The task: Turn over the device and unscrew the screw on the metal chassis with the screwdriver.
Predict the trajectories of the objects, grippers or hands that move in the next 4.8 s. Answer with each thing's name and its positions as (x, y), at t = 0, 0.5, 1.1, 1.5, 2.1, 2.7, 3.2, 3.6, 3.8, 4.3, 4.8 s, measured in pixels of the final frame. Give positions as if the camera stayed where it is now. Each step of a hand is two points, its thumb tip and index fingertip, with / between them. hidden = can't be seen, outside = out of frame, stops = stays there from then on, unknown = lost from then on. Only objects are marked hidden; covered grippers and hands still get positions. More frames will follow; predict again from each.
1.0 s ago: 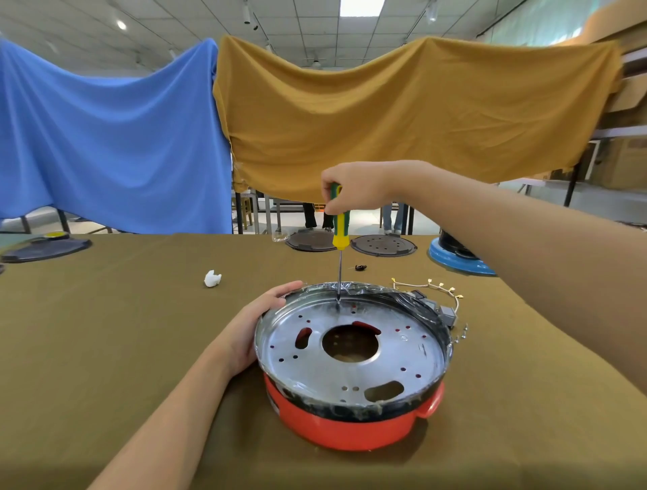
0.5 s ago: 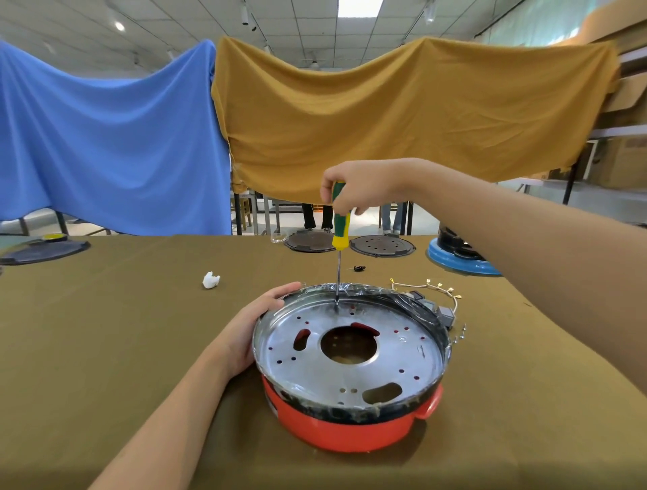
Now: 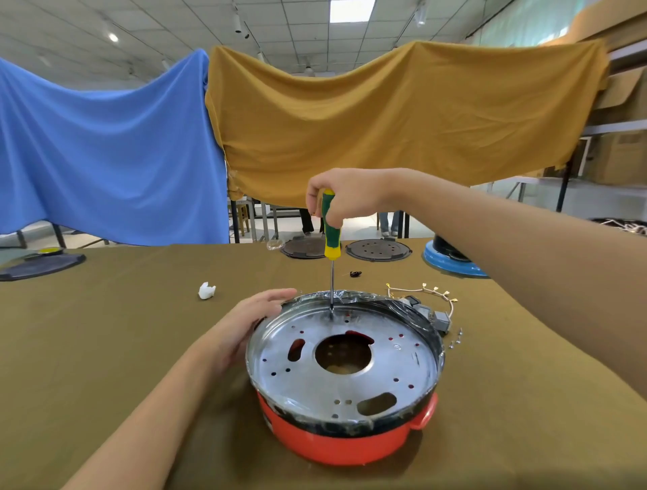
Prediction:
green and yellow screwdriver: (333, 245) (333, 246) (340, 246) (338, 245) (337, 246) (340, 246) (358, 224) (376, 239) (388, 238) (384, 247) (375, 264)
small screw: (332, 315) (331, 313) (333, 311) hidden hidden hidden (324, 282) (307, 274) (313, 275) (330, 279) (350, 284)
left hand: (287, 311)/(299, 295) (322, 311)/(331, 307) (334, 307)/(329, 307) (334, 307)/(324, 308) (331, 308)/(322, 303) (333, 307)/(322, 305) (326, 283)/(325, 284) (312, 281)/(312, 288) (300, 279)/(302, 285) (318, 263)/(327, 272) (351, 268)/(364, 275)
right hand: (330, 224)/(315, 214) (321, 223)/(317, 213) (323, 216)/(329, 213) (340, 222)/(323, 211) (337, 224)/(325, 207) (337, 218)/(331, 196) (356, 182)/(369, 169) (396, 209)/(409, 208) (416, 214)/(425, 221) (400, 243)/(389, 248) (349, 284)/(353, 275)

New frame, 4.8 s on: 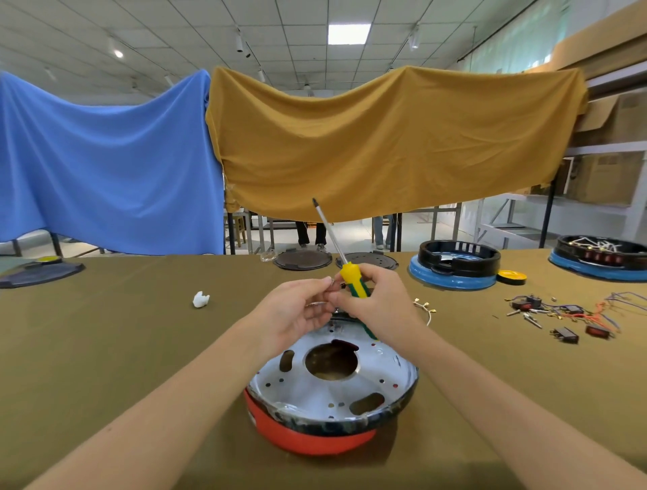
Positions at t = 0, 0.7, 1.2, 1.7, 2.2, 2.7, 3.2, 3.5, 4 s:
green and yellow screwdriver: (352, 276) (420, 286) (434, 332) (447, 323) (430, 304) (419, 296) (400, 324) (395, 337) (425, 283)
round metal chassis plate: (333, 371) (333, 371) (328, 367) (328, 368) (339, 352) (300, 290) (252, 285) (255, 289) (235, 286)
red plastic ring housing: (308, 437) (308, 437) (308, 437) (308, 437) (308, 437) (308, 437) (315, 382) (317, 385) (353, 294)
left hand: (332, 279)/(343, 285) (294, 311)/(294, 293) (273, 325)/(277, 317) (270, 327)/(275, 314) (269, 318)/(268, 302) (244, 329)/(249, 325) (217, 337)/(216, 333) (220, 337)/(222, 333) (202, 324)/(206, 318)
right hand: (328, 293)/(332, 286) (405, 300)/(405, 302) (431, 348)/(441, 350) (420, 317)/(422, 331) (403, 321)/(414, 322) (406, 284)/(396, 304) (370, 348)/(385, 341) (367, 358)/(387, 353) (403, 299)/(412, 296)

